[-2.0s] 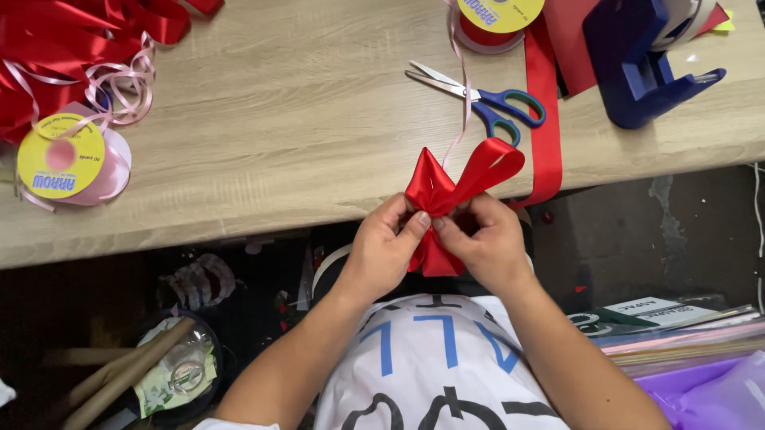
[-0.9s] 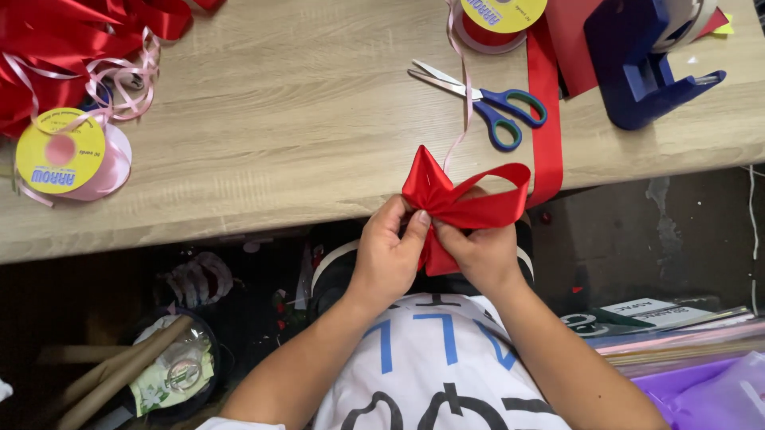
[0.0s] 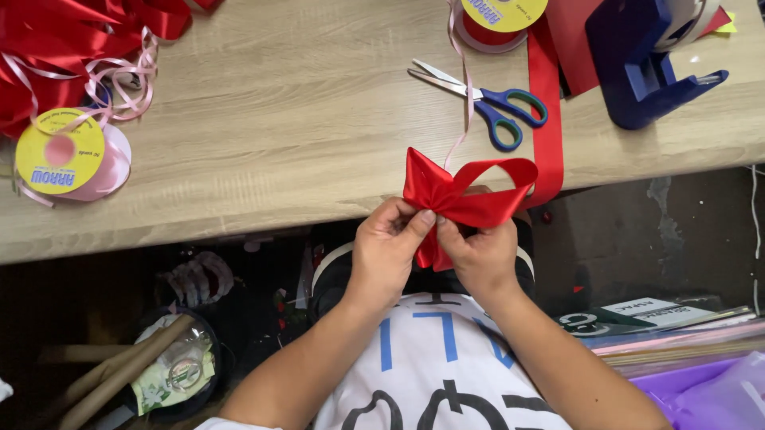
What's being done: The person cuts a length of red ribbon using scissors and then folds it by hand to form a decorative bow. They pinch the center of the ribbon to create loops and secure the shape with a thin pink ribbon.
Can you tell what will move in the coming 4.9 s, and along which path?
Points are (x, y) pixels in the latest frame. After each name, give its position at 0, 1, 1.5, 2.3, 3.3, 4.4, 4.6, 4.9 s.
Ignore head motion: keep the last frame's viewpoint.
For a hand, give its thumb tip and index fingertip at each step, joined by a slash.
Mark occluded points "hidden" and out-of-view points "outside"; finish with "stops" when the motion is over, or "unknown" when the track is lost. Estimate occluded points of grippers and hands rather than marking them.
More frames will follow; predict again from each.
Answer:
red satin ribbon bow: (449, 203) (459, 199) (444, 194) (446, 198) (439, 210) (331, 135) (310, 160) (440, 218)
left hand: (430, 211)/(429, 217) (435, 207)/(431, 213) (419, 199)/(422, 206) (423, 203)/(423, 202) (428, 204)/(427, 210) (308, 128)/(316, 118) (274, 147)/(295, 123) (405, 193)/(427, 180)
right hand: (436, 213)/(449, 200) (443, 234)/(444, 201) (445, 242)/(437, 211) (449, 246)/(443, 208) (530, 200)/(465, 184) (522, 258)/(516, 244) (590, 254)/(578, 242) (478, 217)/(457, 193)

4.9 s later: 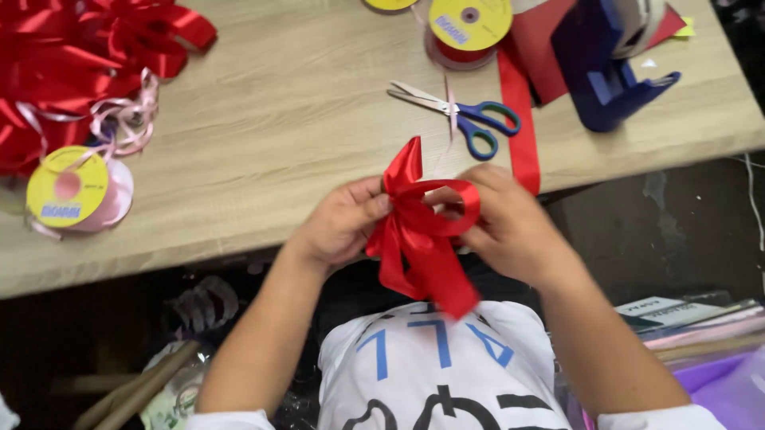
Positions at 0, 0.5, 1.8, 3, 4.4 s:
red satin ribbon bow: (421, 225) (428, 227) (417, 205) (429, 208) (431, 205)
left hand: (386, 203)/(407, 191) (397, 208)/(414, 195) (385, 190)/(386, 196) (411, 203)/(412, 210) (415, 203)/(412, 209)
right hand: (457, 221)/(435, 201) (455, 222)/(458, 232) (484, 223)/(473, 191) (439, 203)/(452, 198) (425, 218)/(432, 209)

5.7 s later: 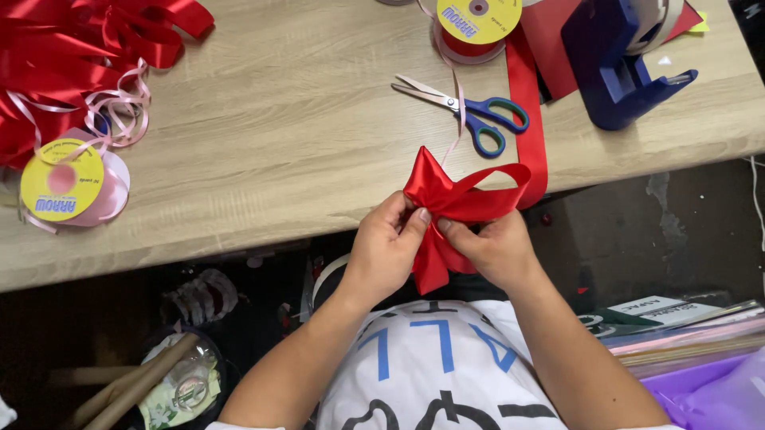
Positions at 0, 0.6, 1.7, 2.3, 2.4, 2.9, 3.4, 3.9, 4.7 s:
red satin ribbon bow: (445, 213) (445, 212) (443, 207) (446, 201) (446, 200) (433, 194) (435, 196) (439, 209) (419, 202)
left hand: (426, 209)/(431, 210) (432, 211)/(431, 215) (425, 209)/(423, 214) (430, 207)/(427, 214) (430, 208)/(427, 214) (413, 199)/(410, 203) (414, 199)/(418, 204) (424, 209)/(421, 212) (397, 189)/(403, 182)
right hand: (437, 229)/(449, 207) (437, 226)/(451, 204) (437, 215)/(447, 195) (437, 209)/(444, 191) (437, 209)/(443, 191) (436, 238)/(434, 202) (440, 240)/(427, 206) (447, 245)/(443, 212) (488, 257)/(474, 217)

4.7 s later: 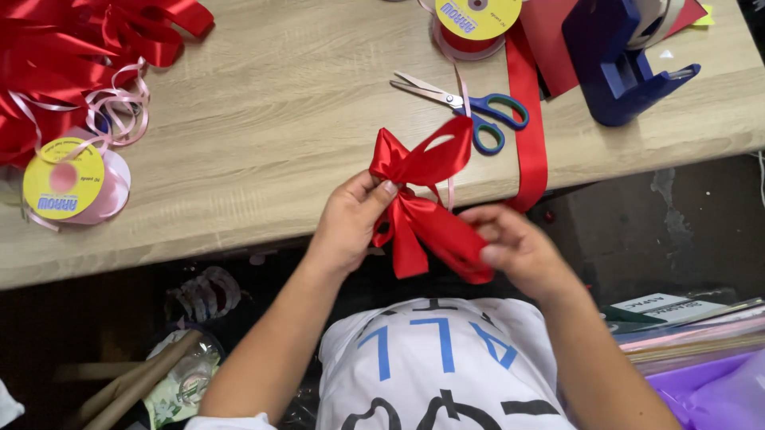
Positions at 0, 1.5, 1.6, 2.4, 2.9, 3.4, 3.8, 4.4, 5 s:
red satin ribbon bow: (418, 197) (410, 206) (417, 211) (419, 221) (415, 210) (369, 182) (319, 142) (305, 98) (298, 53)
blue-handled scissors: (466, 105) (466, 105) (466, 105) (466, 105) (466, 105) (466, 105) (466, 105) (501, 127) (414, 258)
left hand: (396, 184)/(402, 177) (386, 188)/(393, 190) (383, 193)/(389, 198) (392, 203)/(392, 208) (390, 198)/(386, 198) (337, 167)/(337, 176) (293, 125)/(286, 137) (279, 70)/(266, 86) (264, 17)/(262, 38)
right hand: (487, 252)/(474, 213) (497, 263)/(459, 234) (529, 246)/(478, 208) (439, 234)/(443, 216) (466, 222)/(468, 212) (491, 187)/(495, 180) (477, 159)/(485, 141) (506, 155)/(542, 151) (481, 276)/(422, 289)

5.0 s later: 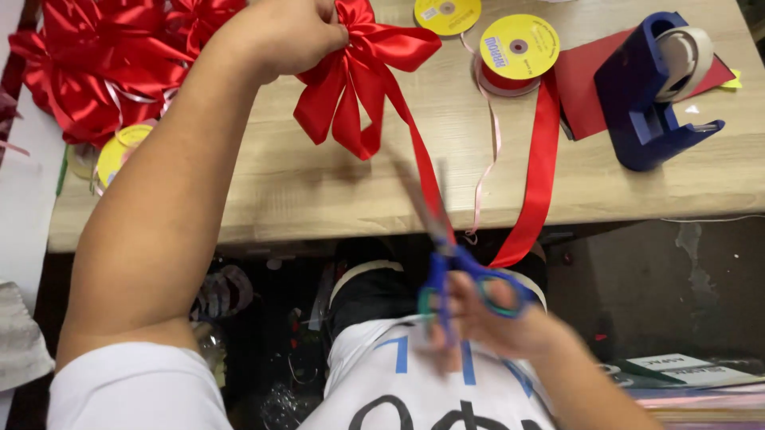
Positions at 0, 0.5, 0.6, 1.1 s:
red satin ribbon bow: (359, 69) (340, 78) (332, 82) (327, 105)
blue-handled scissors: (445, 251) (431, 189) (429, 186) (426, 182)
left hand: (336, 37)/(331, 54) (306, 50)/(296, 70) (299, 55)/(285, 78) (296, 81)/(275, 104)
right hand: (502, 281)/(442, 291) (466, 202)/(401, 229) (463, 202)/(399, 229) (455, 200)/(407, 226)

